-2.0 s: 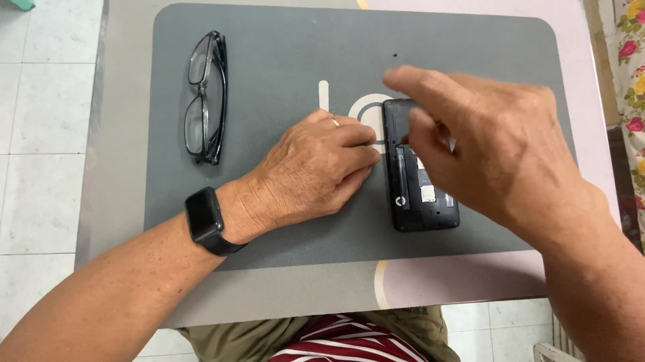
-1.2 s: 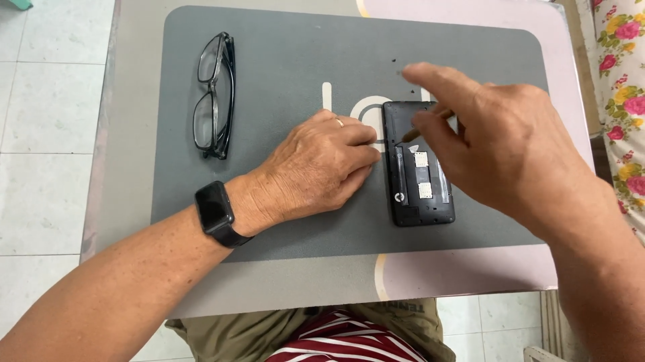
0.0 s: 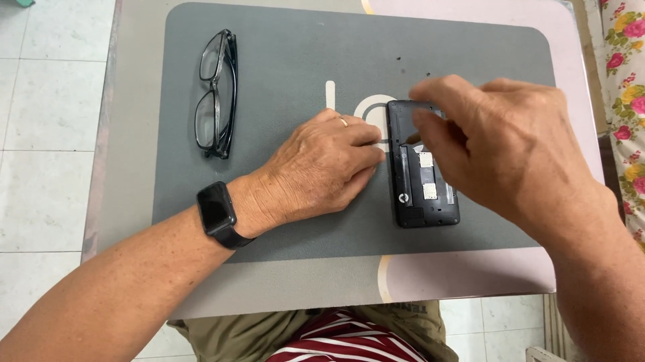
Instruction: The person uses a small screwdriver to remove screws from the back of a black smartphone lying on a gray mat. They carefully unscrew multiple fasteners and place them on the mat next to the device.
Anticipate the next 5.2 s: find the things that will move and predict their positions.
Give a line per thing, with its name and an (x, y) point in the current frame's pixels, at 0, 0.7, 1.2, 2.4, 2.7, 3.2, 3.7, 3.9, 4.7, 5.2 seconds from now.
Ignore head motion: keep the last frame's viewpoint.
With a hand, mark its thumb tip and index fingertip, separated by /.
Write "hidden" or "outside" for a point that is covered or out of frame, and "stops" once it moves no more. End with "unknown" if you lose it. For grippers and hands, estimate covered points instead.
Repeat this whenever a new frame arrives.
left hand: (371, 158)/(363, 165) (377, 162)/(383, 159) (396, 206)/(407, 197) (388, 211)/(402, 197) (390, 215)/(405, 202) (392, 212)/(401, 203) (389, 219)/(395, 209) (389, 217)/(394, 209) (392, 209)/(393, 201) (389, 211)/(385, 204)
right hand: (433, 109)/(418, 95) (434, 121)/(412, 97) (437, 126)/(404, 92) (439, 120)/(408, 107) (442, 124)/(409, 107) (442, 124)/(414, 94) (441, 114)/(411, 92) (448, 138)/(394, 109) (432, 123)/(401, 105) (451, 125)/(406, 103)

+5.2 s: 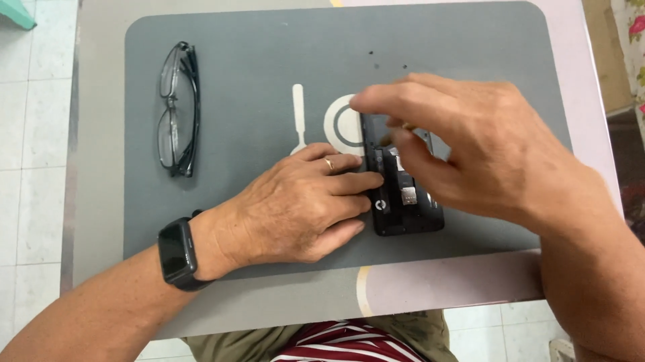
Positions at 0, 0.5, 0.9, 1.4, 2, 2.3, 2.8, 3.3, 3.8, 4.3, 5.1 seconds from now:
left hand: (361, 218)/(358, 211) (361, 223)/(358, 212) (361, 222)/(358, 211) (363, 222)/(358, 212) (362, 223)/(360, 212) (361, 223)/(360, 212) (362, 222)/(357, 211) (362, 223)/(359, 213) (363, 223)/(360, 213) (362, 223)/(361, 213) (350, 184)/(352, 171)
right hand: (414, 125)/(359, 105) (397, 119)/(373, 99) (394, 117)/(376, 93) (414, 117)/(377, 89) (422, 126)/(367, 102) (407, 123)/(368, 87) (392, 122)/(364, 95) (408, 125)/(371, 100) (414, 119)/(374, 100) (414, 124)/(374, 110) (407, 123)/(377, 103)

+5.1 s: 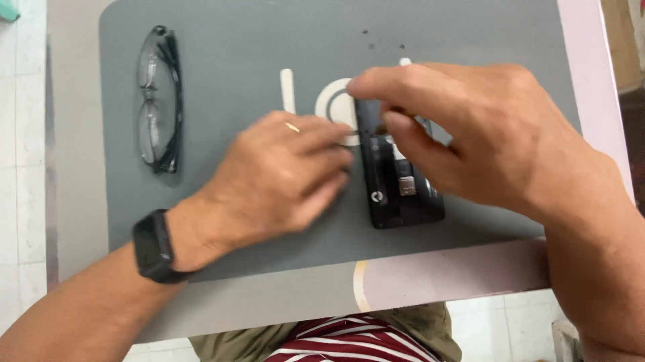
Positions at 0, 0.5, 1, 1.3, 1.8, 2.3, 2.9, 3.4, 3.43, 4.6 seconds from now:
small brass-colored screwdriver: (391, 117) (386, 115) (380, 114) (377, 113) (406, 107) (410, 106) (402, 112) (404, 111) (405, 108) (399, 110)
left hand: (341, 177)/(343, 163) (334, 156)/(338, 152) (331, 160)/(337, 161) (349, 193)/(359, 181) (353, 201)/(359, 193) (355, 199)/(339, 203) (358, 204)/(344, 201) (354, 204)/(348, 198) (353, 203)/(350, 197) (355, 208)/(364, 193)
right hand: (400, 110)/(366, 89) (374, 106)/(345, 77) (369, 114)/(367, 121) (372, 111)/(340, 79) (398, 106)/(370, 78) (393, 101)/(383, 68) (426, 111)/(366, 78) (393, 102)/(369, 77) (392, 102)/(370, 73) (402, 104)/(357, 81)

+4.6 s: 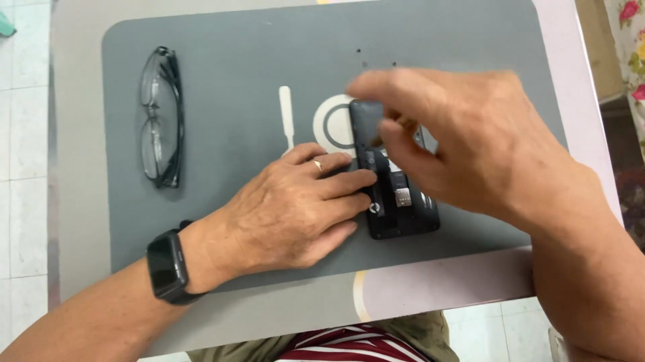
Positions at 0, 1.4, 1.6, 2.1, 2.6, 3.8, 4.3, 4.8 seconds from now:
small brass-colored screwdriver: (397, 125) (401, 132) (399, 128) (401, 121) (403, 115) (401, 130) (395, 140) (394, 134)
left hand: (355, 218)/(364, 203) (356, 216)/(364, 203) (356, 217)/(364, 202) (355, 218)/(363, 203) (353, 216)/(362, 203) (358, 222)/(355, 210) (357, 223)/(354, 211) (356, 223)/(350, 213)
right hand: (399, 118)/(356, 97) (405, 117)/(366, 104) (400, 115)/(361, 98) (404, 108)/(363, 87) (408, 121)/(357, 88) (396, 126)/(367, 104) (402, 132)/(363, 117) (397, 120)/(367, 104)

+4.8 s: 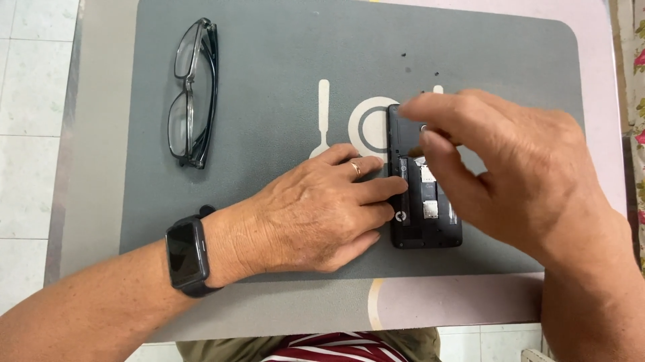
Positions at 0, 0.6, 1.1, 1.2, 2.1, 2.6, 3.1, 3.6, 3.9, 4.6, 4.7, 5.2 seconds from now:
small brass-colored screwdriver: (439, 144) (439, 145) (439, 149) (452, 133) (438, 141) (437, 148) (453, 136) (453, 134) (457, 136) (442, 142) (451, 134) (440, 145)
right hand: (443, 130)/(417, 110) (442, 140)/(413, 129) (433, 140)/(410, 125) (428, 129)/(426, 106) (444, 137)/(416, 124) (443, 139)/(407, 126) (427, 121)/(427, 108) (432, 134)/(427, 85) (430, 126)/(440, 93) (442, 136)/(416, 111) (434, 122)/(425, 103) (443, 132)/(406, 121)

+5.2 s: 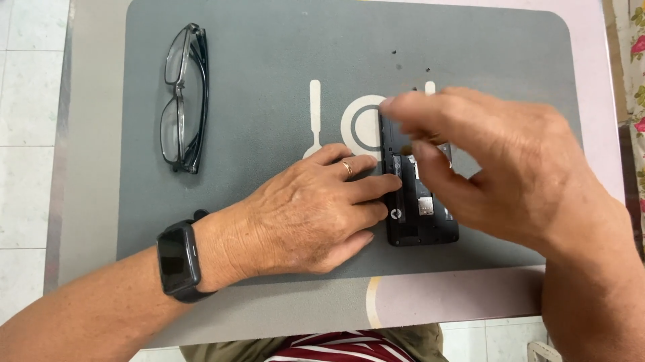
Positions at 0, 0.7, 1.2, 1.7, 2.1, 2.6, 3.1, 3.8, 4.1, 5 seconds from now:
small brass-colored screwdriver: (431, 142) (444, 133) (427, 148) (444, 135) (446, 135) (423, 152) (439, 141) (446, 136) (441, 139) (439, 140)
right hand: (434, 129)/(397, 118) (431, 129)/(416, 101) (434, 146)/(395, 134) (426, 126)/(417, 108) (423, 123)/(414, 112) (426, 152)/(389, 135) (428, 136)/(410, 121) (421, 123)/(421, 107) (429, 127)/(408, 111) (427, 133)/(411, 112)

